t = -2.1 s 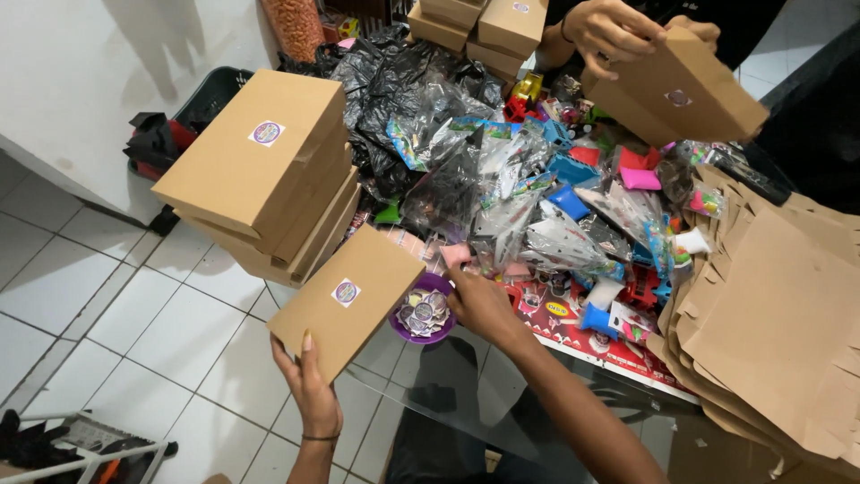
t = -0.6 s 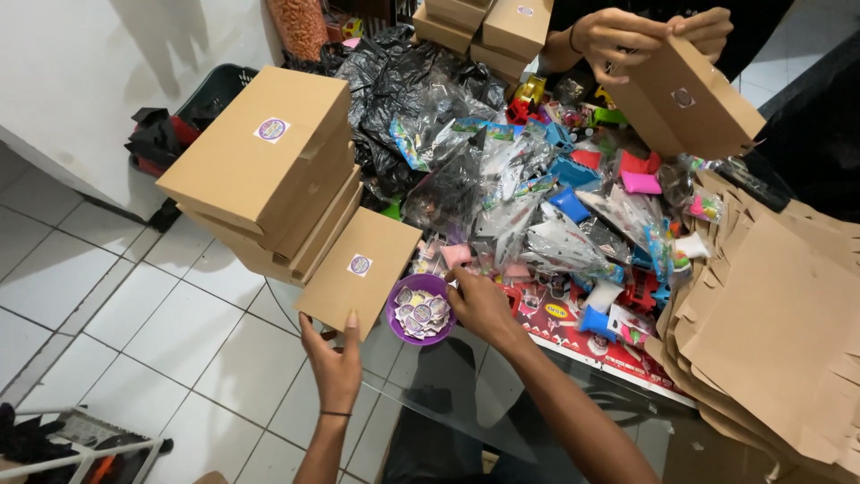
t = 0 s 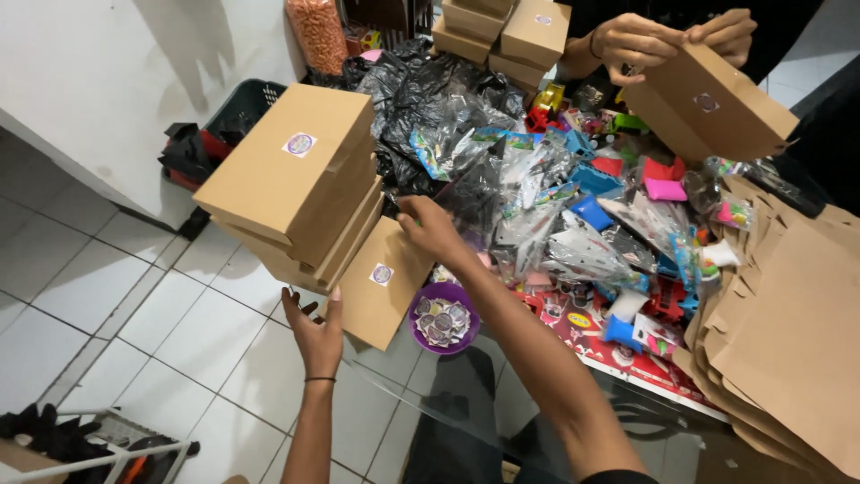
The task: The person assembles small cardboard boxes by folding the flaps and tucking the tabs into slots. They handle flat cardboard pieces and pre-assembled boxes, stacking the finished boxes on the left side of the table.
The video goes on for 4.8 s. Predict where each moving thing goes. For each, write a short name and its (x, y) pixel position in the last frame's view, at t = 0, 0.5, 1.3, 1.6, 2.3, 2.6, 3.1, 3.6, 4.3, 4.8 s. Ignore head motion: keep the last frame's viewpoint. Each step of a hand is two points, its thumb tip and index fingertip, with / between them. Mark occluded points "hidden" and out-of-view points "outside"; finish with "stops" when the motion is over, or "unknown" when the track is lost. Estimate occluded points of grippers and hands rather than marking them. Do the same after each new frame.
foldable die-cut cardboard box blank: (804, 336) (804, 336) (804, 336) (804, 336) (804, 336) (804, 336) (824, 348) (832, 336) (812, 329) (736, 340)
left hand: (340, 292)/(284, 292) (349, 273)/(284, 271) (337, 298)/(279, 291) (379, 355)/(349, 337) (600, 399)/(605, 373) (610, 413)/(614, 388) (629, 402)/(631, 378) (719, 400)/(730, 368) (729, 398)/(734, 366) (711, 362)/(697, 322)
right hand: (398, 214)/(399, 202) (380, 216)/(381, 186) (396, 223)/(386, 204) (461, 248)/(454, 228) (714, 354)/(732, 332) (736, 367)/(737, 358) (802, 390)/(795, 385) (819, 393)/(808, 386) (832, 395)/(819, 387) (704, 394)/(698, 391)

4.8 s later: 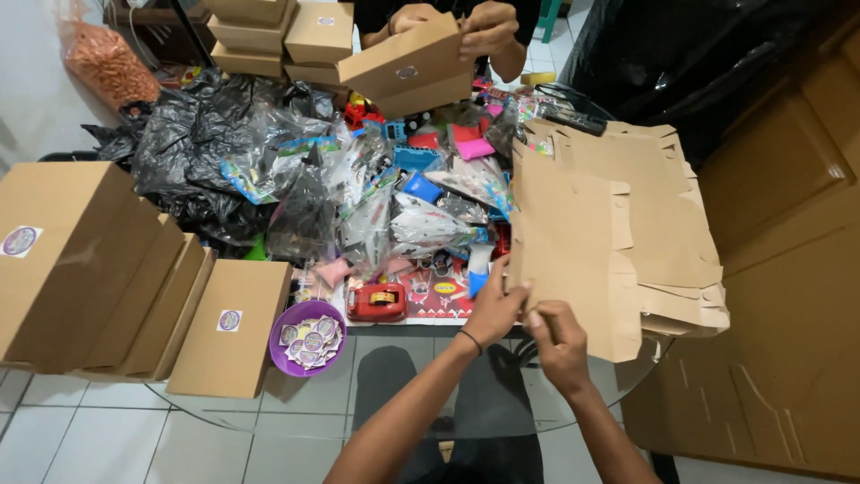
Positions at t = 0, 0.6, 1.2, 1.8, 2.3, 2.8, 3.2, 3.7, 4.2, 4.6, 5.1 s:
foldable die-cut cardboard box blank: (571, 255) (513, 277) (486, 274) (480, 289) stops
left hand: (532, 284)/(518, 254) (453, 311)/(452, 283) (433, 318)/(427, 315) (442, 341)/(419, 314) (439, 346)/(411, 314) (438, 346)/(415, 316) (439, 347)/(415, 318) (437, 344)/(417, 318) (438, 345)/(417, 318) (429, 336)/(416, 318) (410, 327)/(413, 315)
right hand: (533, 313)/(529, 312) (575, 317)/(591, 304) (553, 304)/(551, 291) (520, 255)/(521, 244) (498, 222)/(497, 224) (506, 217)/(505, 218) (520, 216)/(512, 218) (542, 193)/(538, 195) (701, 317)/(697, 307) (719, 363)/(716, 381) (603, 318)/(602, 306)

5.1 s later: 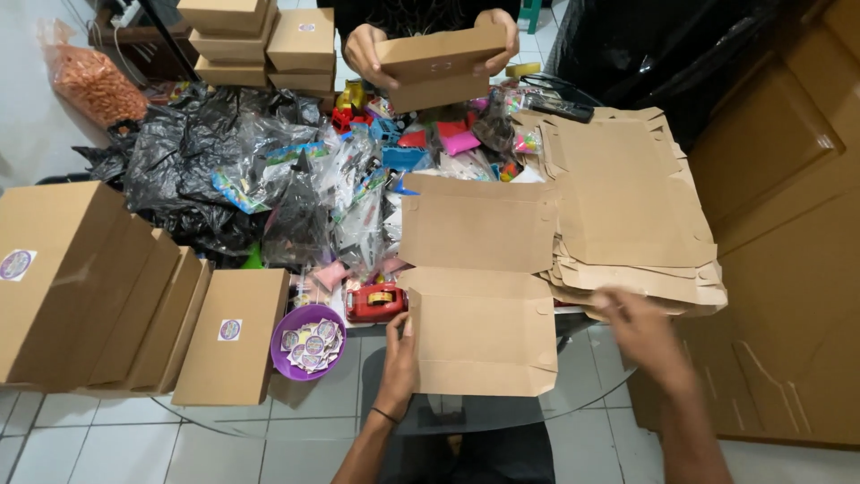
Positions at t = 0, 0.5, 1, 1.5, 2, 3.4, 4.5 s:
foldable die-cut cardboard box blank: (478, 280) (482, 271) (479, 275) (476, 281) (471, 281) (473, 281) (462, 263)
left hand: (408, 326)/(411, 314) (423, 324)/(424, 315) (437, 328)/(433, 318) (444, 339)/(438, 308) (448, 337)/(436, 305) (449, 343)/(436, 310) (422, 301)/(410, 284)
right hand: (599, 303)/(597, 291) (555, 310)/(549, 318) (530, 314)/(530, 305) (522, 315)/(528, 296) (527, 228)/(555, 172) (831, 171)/(809, 161) (538, 330)/(542, 295)

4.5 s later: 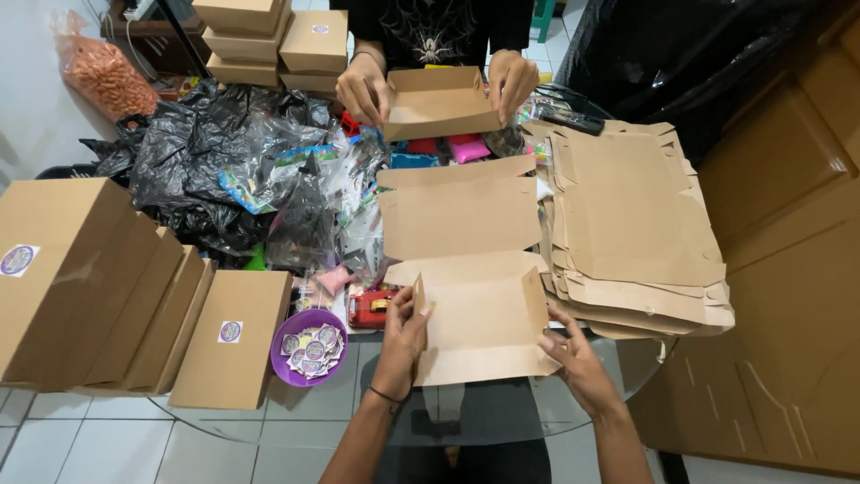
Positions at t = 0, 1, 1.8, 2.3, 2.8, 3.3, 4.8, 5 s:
foldable die-cut cardboard box blank: (468, 269) (483, 268) (477, 265) (476, 262) (475, 262) (475, 264) (482, 262) (487, 268)
left hand: (427, 306)/(414, 288) (441, 358)/(435, 334) (439, 351)/(436, 335) (437, 351)/(434, 331) (450, 358)/(432, 323) (429, 349)/(420, 320) (442, 329)/(421, 299) (437, 335)/(430, 302)
right hand: (541, 340)/(546, 305) (559, 332)/(565, 314) (528, 351)/(541, 322) (525, 347)/(531, 326) (530, 338)/(528, 324) (614, 301)/(659, 276) (495, 298)/(491, 276) (410, 273)/(401, 261)

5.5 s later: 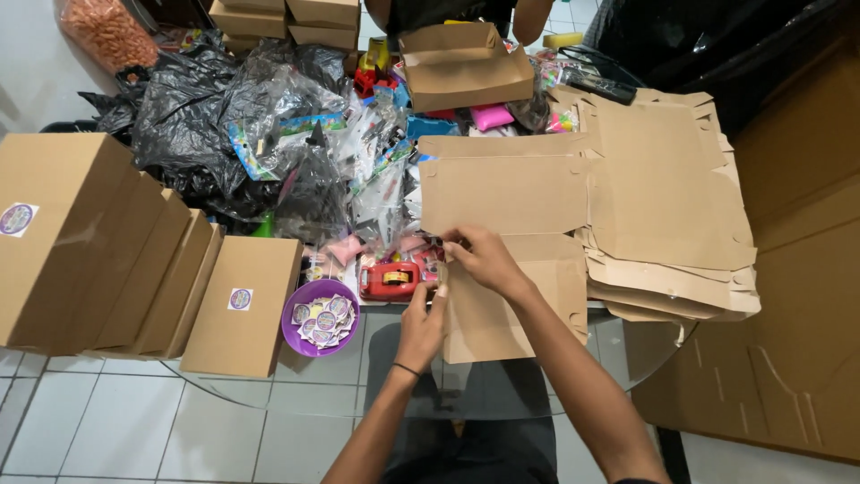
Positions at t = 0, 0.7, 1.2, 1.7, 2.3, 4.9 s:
foldable die-cut cardboard box blank: (507, 243) (516, 245) (525, 253) (530, 251) (533, 252) (515, 267)
left hand: (443, 285)/(444, 285) (446, 279)/(451, 276) (457, 276)/(457, 276) (455, 277)/(457, 276) (457, 277)/(462, 277) (448, 277)/(451, 264)
right hand: (444, 247)/(442, 241) (469, 255)/(462, 240) (465, 273)/(461, 267) stops

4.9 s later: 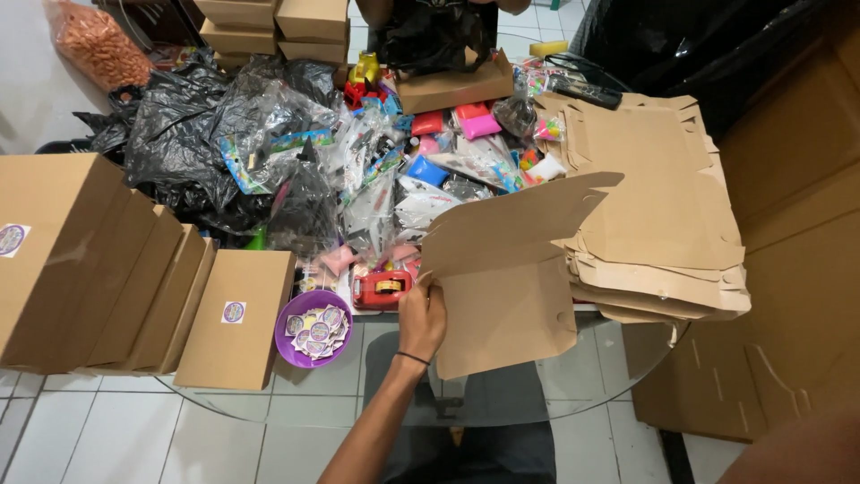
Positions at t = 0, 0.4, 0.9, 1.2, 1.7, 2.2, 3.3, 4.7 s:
foldable die-cut cardboard box blank: (504, 272) (504, 272) (507, 268) (502, 260) (497, 248) (495, 244) (496, 243) (490, 238)
left hand: (438, 284)/(442, 271) (438, 281)/(443, 270) (442, 266)/(446, 255) (454, 265)/(439, 242) (571, 363)/(554, 327) (560, 337)/(562, 330) (549, 335)/(544, 317) (548, 305)/(537, 296)

